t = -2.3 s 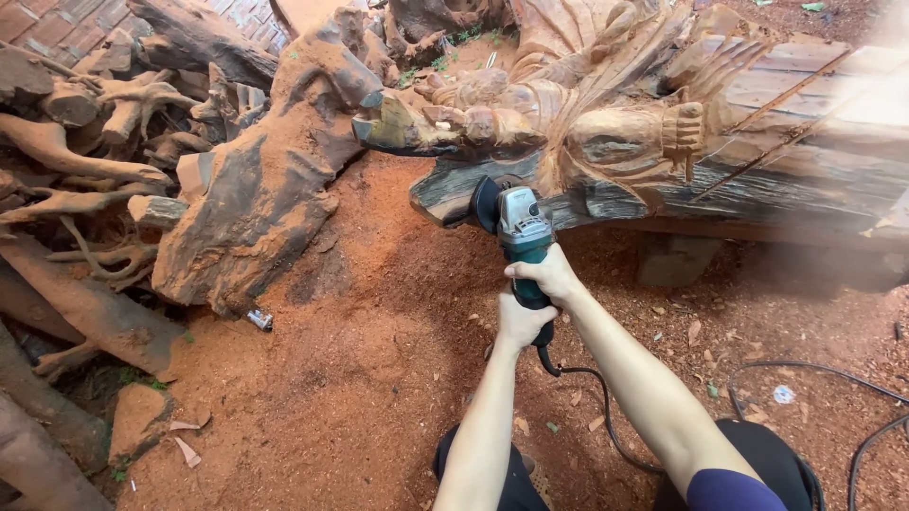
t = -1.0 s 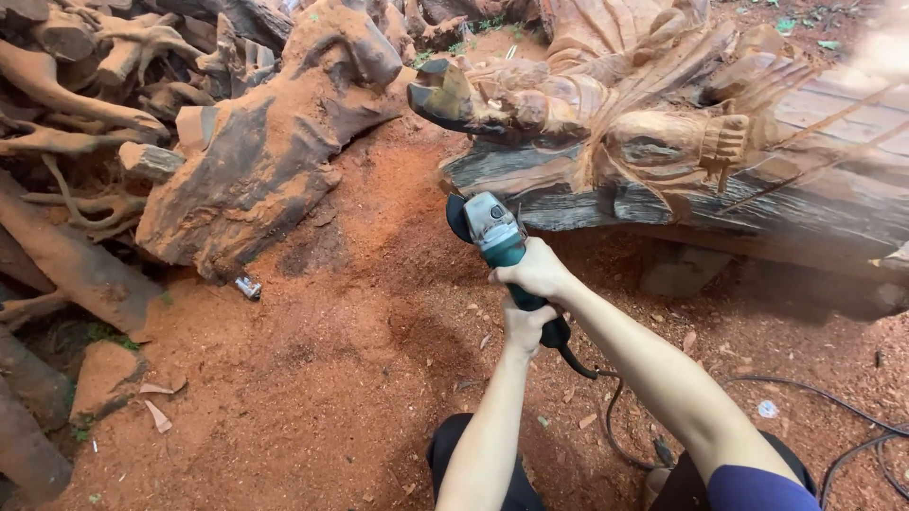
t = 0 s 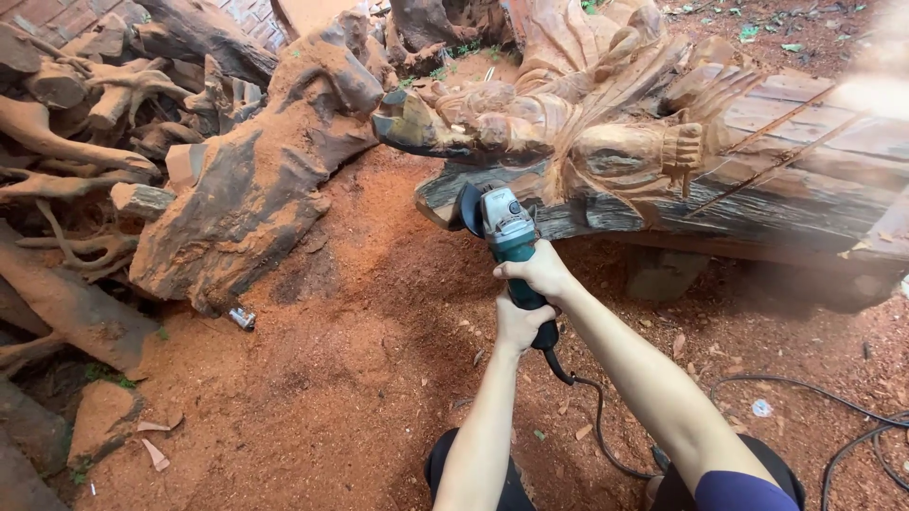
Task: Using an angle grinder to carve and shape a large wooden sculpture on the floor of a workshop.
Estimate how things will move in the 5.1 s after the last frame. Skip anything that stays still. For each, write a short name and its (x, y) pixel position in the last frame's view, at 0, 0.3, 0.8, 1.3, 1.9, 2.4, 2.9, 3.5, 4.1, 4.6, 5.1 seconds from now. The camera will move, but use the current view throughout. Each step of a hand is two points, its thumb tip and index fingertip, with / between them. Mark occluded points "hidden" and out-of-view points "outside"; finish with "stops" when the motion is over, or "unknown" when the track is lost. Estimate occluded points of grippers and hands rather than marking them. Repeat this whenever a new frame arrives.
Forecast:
teal corded angle grinder: (514, 250) (521, 247) (535, 246) (543, 241) (518, 248) (522, 243) (530, 240) (535, 236) stops
right hand: (487, 271)/(499, 265) (494, 270)/(506, 262) (507, 267)/(519, 259) (520, 267)/(529, 247) (497, 272)/(508, 256) (499, 267)/(512, 251) (507, 267)/(518, 241) (512, 266)/(524, 232) stops

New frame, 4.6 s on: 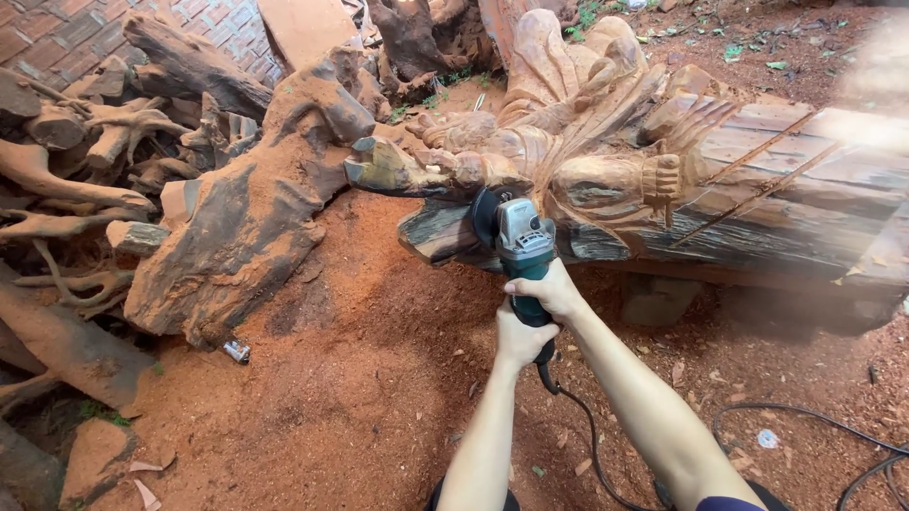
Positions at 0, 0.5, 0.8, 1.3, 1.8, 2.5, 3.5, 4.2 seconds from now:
teal corded angle grinder: (527, 264) (525, 265) (526, 264) (531, 268) (533, 269) (545, 276) (475, 330) (492, 319)
left hand: (559, 326)/(540, 303) (557, 327)/(539, 305) (559, 327)/(539, 303) (557, 329)/(535, 307) (555, 332)/(532, 312) (558, 337)/(536, 314) (525, 374)/(508, 360) (533, 369)/(516, 354)
right hand: (500, 292)/(512, 269) (500, 292)/(512, 267) (500, 292)/(510, 264) (506, 298)/(514, 267) (513, 297)/(514, 266) (525, 304)/(527, 269) (453, 363)/(462, 342) (467, 354)/(475, 331)

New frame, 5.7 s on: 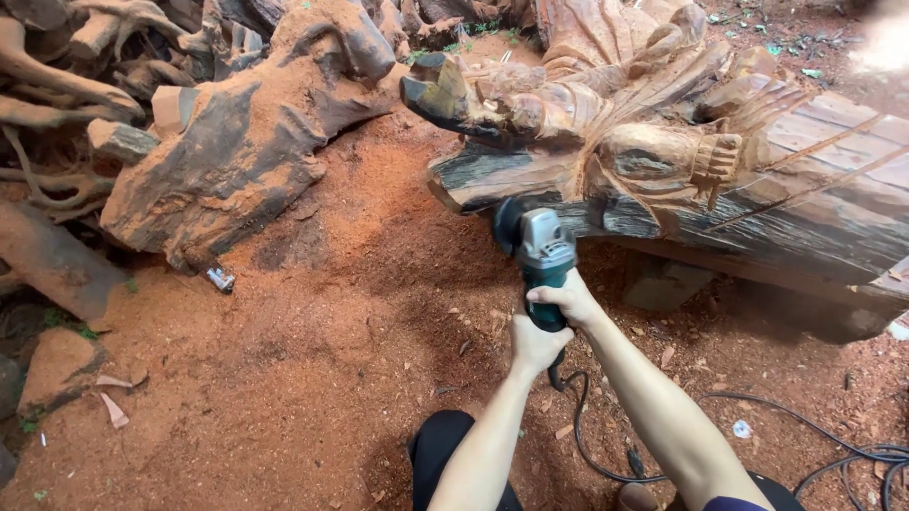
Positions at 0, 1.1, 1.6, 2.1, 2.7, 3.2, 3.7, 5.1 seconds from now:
teal corded angle grinder: (545, 270) (507, 275) (529, 265) (507, 275) (505, 273) (518, 258) (503, 275) (534, 259)
left hand: (569, 329)/(548, 306) (548, 327)/(531, 313) (559, 324)/(541, 305) (550, 326)/(534, 307) (547, 324)/(529, 307) (552, 317)/(532, 293) (547, 329)/(532, 311) (555, 330)/(540, 300)
right hand: (519, 296)/(527, 269) (486, 302)/(496, 282) (502, 295)/(514, 271) (489, 304)/(497, 284) (481, 302)/(491, 284) (491, 288)/(502, 263) (479, 303)/(492, 289) (493, 289)/(510, 263)

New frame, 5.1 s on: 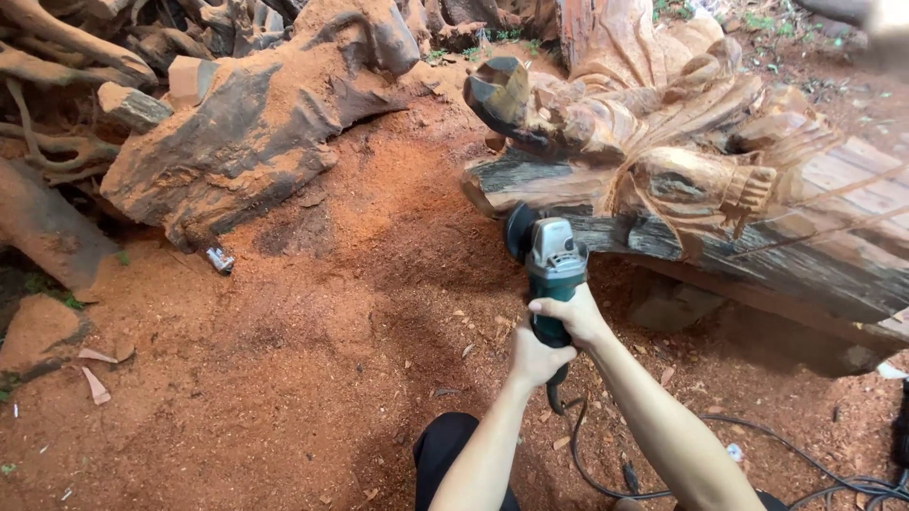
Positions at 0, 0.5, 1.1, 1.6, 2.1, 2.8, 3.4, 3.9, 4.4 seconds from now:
teal corded angle grinder: (555, 281) (505, 275) (519, 261) (530, 257) (541, 254) (562, 251) (595, 282) (568, 305) (508, 249)
left hand: (573, 351)/(556, 321) (566, 333)/(553, 313) (570, 325)/(560, 307) (571, 326)/(560, 306) (579, 330)/(567, 310) (597, 329)/(584, 308) (605, 350)/(591, 329) (603, 363)/(583, 328) (552, 311)/(529, 283)
right hand: (519, 309)/(534, 284) (483, 303)/(503, 287) (497, 282)/(513, 274) (506, 280)/(523, 274) (519, 279)/(527, 275) (539, 273)/(547, 270) (568, 299)/(575, 274) (541, 334)/(553, 301) (482, 286)/(493, 249)

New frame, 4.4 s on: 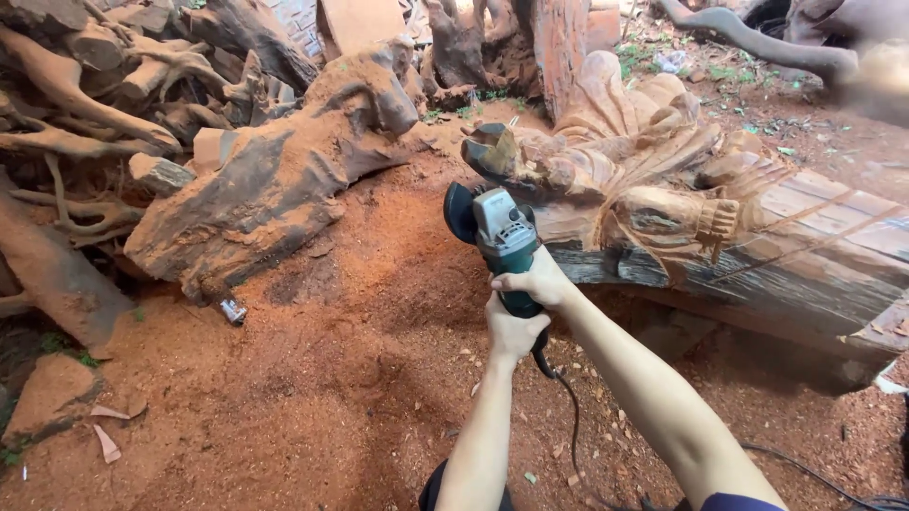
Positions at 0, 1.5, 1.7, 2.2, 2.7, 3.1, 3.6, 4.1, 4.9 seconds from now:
teal corded angle grinder: (508, 257) (517, 241) (520, 246) (519, 251) (526, 246) (521, 245) (515, 243) (513, 241) (529, 251)
left hand: (551, 312)/(529, 288) (535, 310)/(511, 287) (542, 309)/(518, 285) (546, 311)/(525, 286) (566, 308)/(546, 284) (564, 306)/(547, 280) (557, 306)/(539, 278) (552, 307)/(536, 279) (561, 313)/(542, 287)
right hand: (486, 289)/(495, 257) (496, 271)/(501, 234) (499, 276)/(504, 241) (498, 278)/(507, 242) (504, 277)/(515, 253) (501, 271)/(511, 251) (492, 268)/(504, 253) (488, 268)/(501, 251) (509, 282)/(516, 254)

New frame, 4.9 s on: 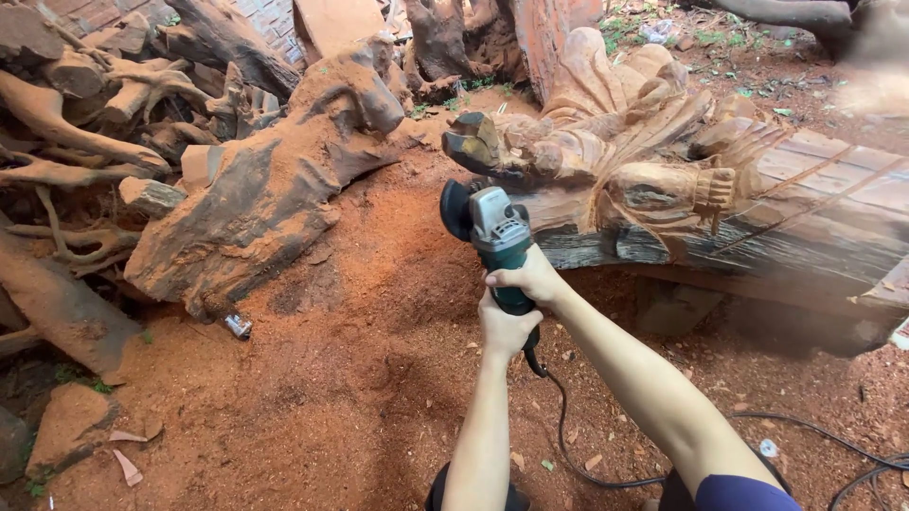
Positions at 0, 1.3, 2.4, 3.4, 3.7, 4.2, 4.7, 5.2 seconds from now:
teal corded angle grinder: (503, 251) (499, 251) (478, 288) (573, 337) (588, 341) (579, 340) (536, 316) (548, 299)
left hand: (542, 312)/(521, 287) (523, 315)/(489, 280) (526, 330)/(507, 297) (591, 394)/(569, 357) (600, 402)/(576, 360) (608, 406)/(594, 380) (573, 371)/(553, 349) (574, 360)/(556, 338)
right hand: (483, 286)/(488, 256) (477, 283)/(478, 248) (475, 323)/(478, 288) (563, 371)/(565, 337) (555, 363)/(566, 328) (555, 362)/(564, 332) (518, 343)/(523, 319) (529, 322)/(537, 302)

